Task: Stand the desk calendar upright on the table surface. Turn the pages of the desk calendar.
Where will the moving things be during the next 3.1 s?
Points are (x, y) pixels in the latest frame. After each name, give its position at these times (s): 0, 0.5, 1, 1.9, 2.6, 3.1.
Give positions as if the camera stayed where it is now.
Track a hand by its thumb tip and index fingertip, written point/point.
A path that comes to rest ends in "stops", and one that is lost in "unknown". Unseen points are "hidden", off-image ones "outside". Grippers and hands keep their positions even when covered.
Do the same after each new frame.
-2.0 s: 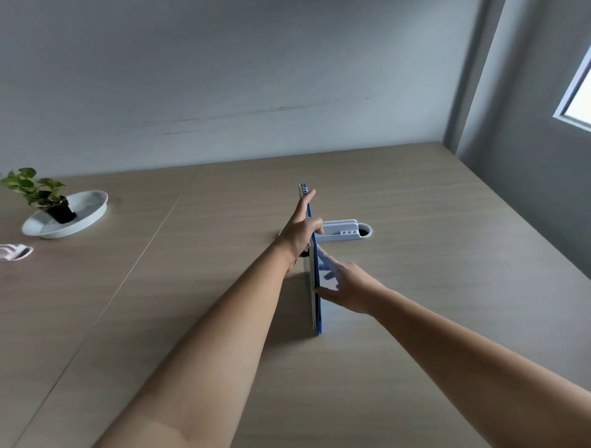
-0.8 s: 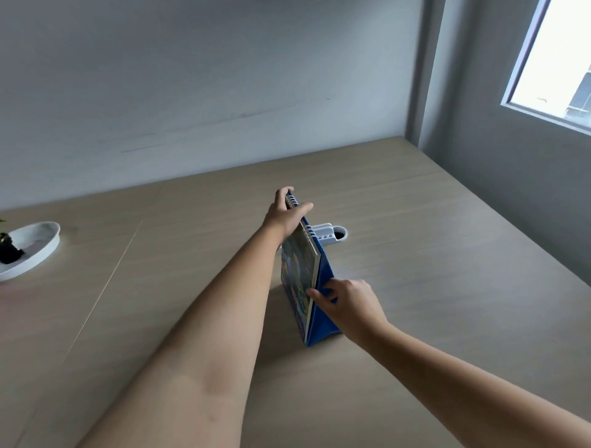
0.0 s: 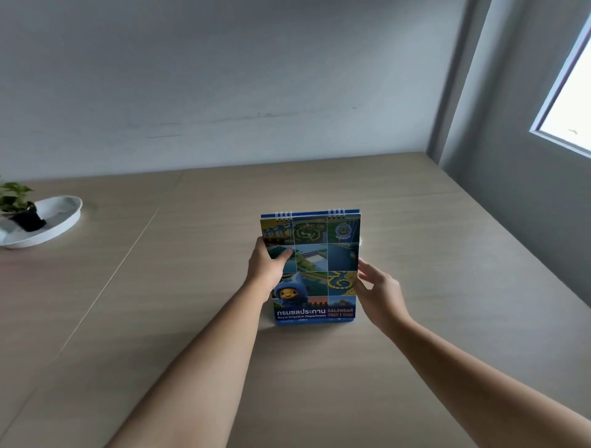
left hand: (290, 249)/(276, 240) (289, 249)/(275, 241) (292, 249)/(280, 242) (280, 242)/(279, 233) (282, 243)/(282, 234) (267, 212)/(293, 229)
right hand: (357, 277)/(356, 257) (356, 288)/(359, 260) (351, 284)/(349, 290) (358, 266)/(351, 251) (353, 265)/(351, 275) (366, 141)/(352, 156)

